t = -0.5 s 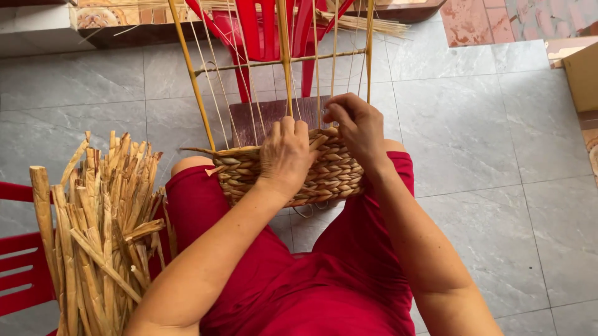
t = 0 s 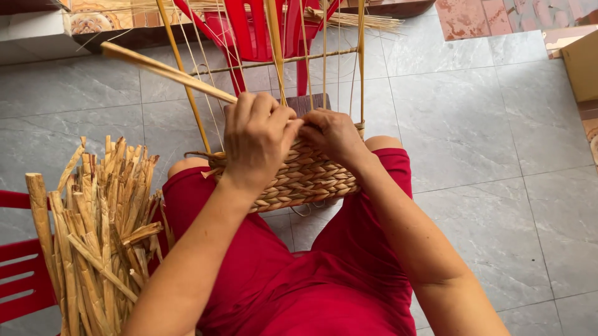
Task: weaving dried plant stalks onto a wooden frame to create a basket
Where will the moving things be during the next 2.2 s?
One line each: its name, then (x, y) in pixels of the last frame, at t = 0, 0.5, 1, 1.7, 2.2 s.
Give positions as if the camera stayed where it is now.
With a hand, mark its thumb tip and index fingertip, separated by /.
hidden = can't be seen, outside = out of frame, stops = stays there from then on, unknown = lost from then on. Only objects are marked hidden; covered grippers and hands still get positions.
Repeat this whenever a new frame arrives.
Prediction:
thick dried plant stalk: (192, 81) (302, 65) (201, 161) (166, 124) (200, 156)
thin dried plant stalk: hidden hidden (325, 77) (273, 115) (271, 85)
left hand: (301, 123)/(293, 116) (323, 125)/(325, 123) (282, 144)/(277, 134) (281, 139)/(269, 128) (279, 123)/(277, 116)
right hand: (301, 130)/(301, 123) (312, 125)/(310, 120) (301, 127)/(304, 126) (293, 131)/(294, 124) (293, 122)/(296, 116)

